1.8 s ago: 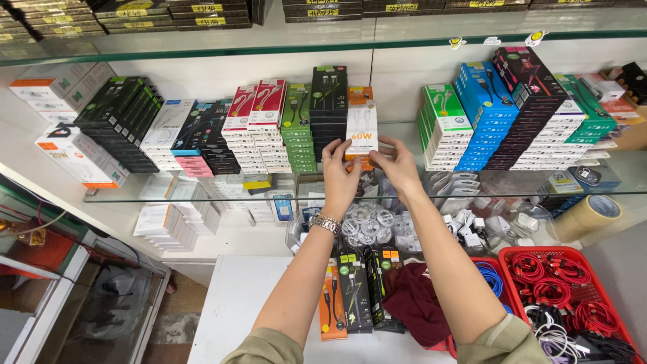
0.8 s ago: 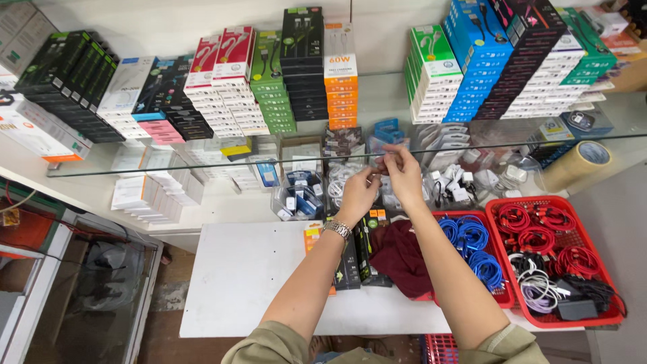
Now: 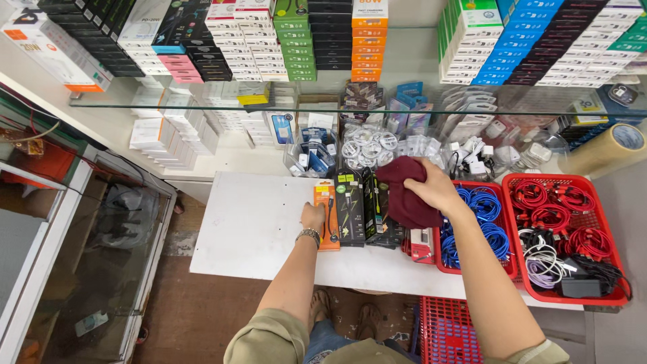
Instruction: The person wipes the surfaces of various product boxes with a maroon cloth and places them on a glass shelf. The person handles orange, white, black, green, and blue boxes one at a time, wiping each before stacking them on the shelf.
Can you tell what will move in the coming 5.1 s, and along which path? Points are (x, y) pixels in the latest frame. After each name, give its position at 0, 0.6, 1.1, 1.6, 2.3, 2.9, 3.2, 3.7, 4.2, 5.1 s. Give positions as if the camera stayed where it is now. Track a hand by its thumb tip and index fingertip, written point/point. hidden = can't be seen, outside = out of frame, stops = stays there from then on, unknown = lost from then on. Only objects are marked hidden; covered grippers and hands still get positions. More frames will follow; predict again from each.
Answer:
maroon cloth: (406, 194) (344, 171) (351, 171) (309, 194) (284, 178) (283, 192) (265, 205) (290, 231) stops
orange cable box: (327, 215) (322, 213) (307, 188) (261, 182) (282, 224) (240, 195) (202, 174) (247, 176) (338, 50) outside
left hand: (323, 201)/(309, 202) (336, 192)/(335, 168) (329, 194)/(325, 170) (272, 166)/(275, 156) (272, 174)/(285, 162) (238, 170)/(263, 165) (208, 166)/(224, 170) (252, 161)/(242, 154) (343, 115)/(334, 88) (356, 12)/(353, 9)
right hand: (407, 184)/(413, 160) (348, 164)/(363, 143) (351, 157)/(363, 144) (310, 188)/(324, 162) (286, 165)/(300, 142) (289, 172)/(296, 158) (262, 197)/(266, 179) (300, 177)/(295, 184) (364, 109)/(374, 87) (382, 12)/outside

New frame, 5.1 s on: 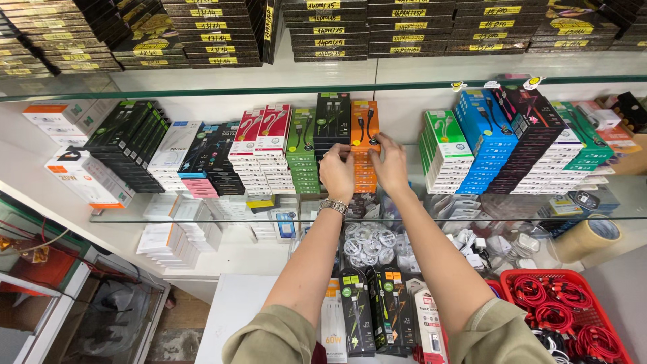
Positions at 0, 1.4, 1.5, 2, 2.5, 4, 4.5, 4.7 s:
maroon cloth: (318, 354) (318, 354) (318, 354) (308, 339) (341, 319) (303, 321) (312, 345) (282, 352)
white and orange 60W cable box: (334, 324) (334, 324) (334, 324) (334, 324) (330, 324) (288, 317) (262, 314) (242, 312)
left hand: (350, 154)/(347, 151) (286, 282)/(284, 284) (288, 295)/(280, 294) (303, 298)/(304, 300) (334, 320)/(320, 318) (294, 325)/(292, 305) (247, 298)/(248, 284) (246, 299)/(238, 299)
right hand: (371, 152)/(376, 135) (312, 287)/(310, 279) (311, 294)/(310, 284) (306, 325)/(315, 293) (345, 305)/(357, 281) (304, 280)/(316, 264) (303, 328)/(312, 303) (285, 347)/(290, 314)

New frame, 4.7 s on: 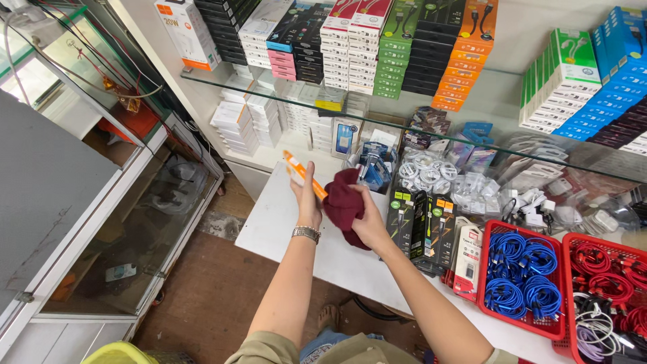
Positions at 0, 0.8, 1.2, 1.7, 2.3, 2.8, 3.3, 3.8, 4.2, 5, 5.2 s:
maroon cloth: (345, 205) (351, 207) (350, 197) (364, 174) (337, 186) (344, 215) (354, 239) stops
white and orange 60W cable box: (306, 177) (324, 179) (317, 167) (350, 198) (312, 165) (305, 186) (409, 125) (491, 34) outside outside outside
left hand: (311, 169)/(300, 172) (307, 161)/(316, 159) (323, 162)/(316, 160) (339, 187)/(356, 190) (306, 171)/(330, 170) (280, 181)/(300, 171) (391, 143)/(379, 123) (451, 76)/(450, 54) (465, 49)/(464, 30) (455, 28)/(441, 6) (456, 28)/(442, 5)
right hand: (338, 214)/(349, 189) (336, 193)/(337, 185) (340, 211)/(355, 183) (353, 165)/(376, 156) (328, 198)/(341, 182) (346, 240)/(350, 215) (404, 175)/(419, 144) (472, 88)/(486, 68) (482, 54)/(494, 35) (484, 38)/(499, 21) (484, 39)/(501, 18)

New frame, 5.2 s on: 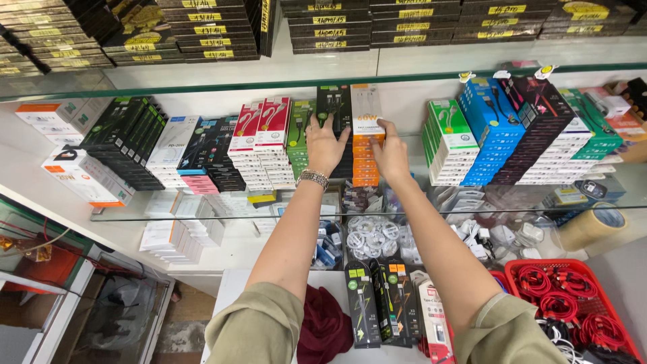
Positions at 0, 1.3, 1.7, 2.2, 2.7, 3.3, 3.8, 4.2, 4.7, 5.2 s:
maroon cloth: (323, 324) (356, 307) (409, 317) (351, 305) (325, 289) (324, 278) (281, 310) (305, 302) (305, 329) (305, 329)
white and orange 60W cable box: (366, 110) hidden hidden (369, 124) stops
black and green cable box: (362, 305) (362, 305) (368, 312) (353, 339) (325, 324) (302, 328) (251, 318) (266, 319) (327, 265) (402, 206)
left hand: (348, 130)/(330, 114) (333, 303)/(331, 295) (368, 315)/(346, 303) (322, 306)/(349, 294) (331, 325)/(325, 309) (304, 323)/(294, 306) (243, 313)/(246, 305) (245, 315)/(253, 310) (327, 274)/(317, 258) (389, 240)/(387, 223)
right hand: (373, 138)/(381, 119) (351, 330)/(365, 300) (407, 328)/(424, 302) (350, 348)/(356, 315) (326, 297)/(336, 278) (328, 278)/(324, 264) (287, 324)/(301, 297) (300, 302)/(316, 283) (337, 295)/(340, 272) (411, 220)/(426, 200)

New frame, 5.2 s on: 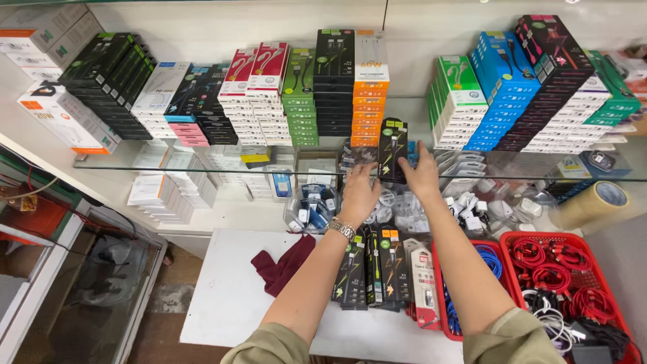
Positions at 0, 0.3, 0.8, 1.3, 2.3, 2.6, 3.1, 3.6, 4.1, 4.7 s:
maroon cloth: (283, 267) (283, 267) (283, 267) (283, 267) (288, 271) (251, 246) (286, 224) (302, 220) (306, 219) (294, 237)
black and green cable box: (392, 151) (387, 120) (380, 107) (383, 117) stops
black and green cable box: (350, 271) (350, 271) (350, 271) (354, 262) (237, 286) (267, 279) (273, 274) (276, 268) (278, 265) (263, 237)
left hand: (377, 183)/(376, 166) (382, 166)/(378, 141) (366, 154)/(363, 140) (360, 250)/(338, 245) (228, 263)/(246, 258) (250, 243)/(271, 232) (292, 239)/(293, 227) (297, 240)/(296, 224) (304, 239)/(302, 220) (257, 215)/(250, 210)
right hand: (400, 165)/(417, 146) (387, 158)/(395, 136) (382, 142)/(390, 118) (375, 219)/(371, 216) (300, 264)/(307, 247) (260, 254)/(268, 226) (294, 222)/(300, 203) (303, 208)/(304, 195) (312, 207)/(312, 199) (291, 254)/(299, 234)

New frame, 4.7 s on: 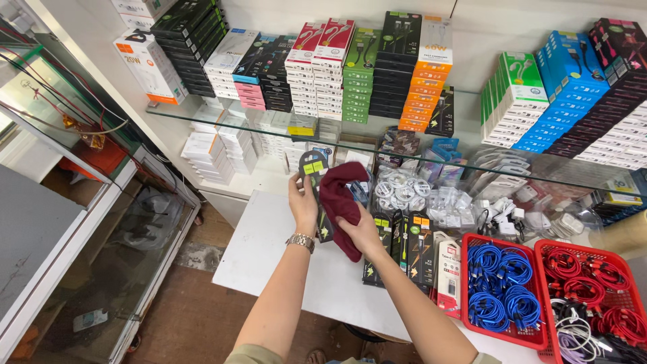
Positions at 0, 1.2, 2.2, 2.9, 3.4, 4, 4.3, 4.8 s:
maroon cloth: (343, 202) (346, 214) (324, 206) (333, 229) (351, 227) stops
black and green cable box: (318, 192) (312, 185) (314, 207) (295, 220) (378, 180) (451, 114) (452, 96) (454, 94)
left hand: (310, 178)/(302, 173) (317, 174)/(299, 177) (297, 188)/(322, 190) (286, 209)/(289, 205) (368, 188)/(361, 176) (433, 136)/(430, 126) (435, 128)/(434, 118) (432, 126)/(424, 127)
right hand: (334, 219)/(344, 205) (335, 213)/(344, 194) (312, 210)/(324, 183) (325, 214)/(335, 197) (382, 206)/(385, 186) (450, 131)/(461, 116) (440, 135)/(451, 112) (444, 130)/(457, 103)

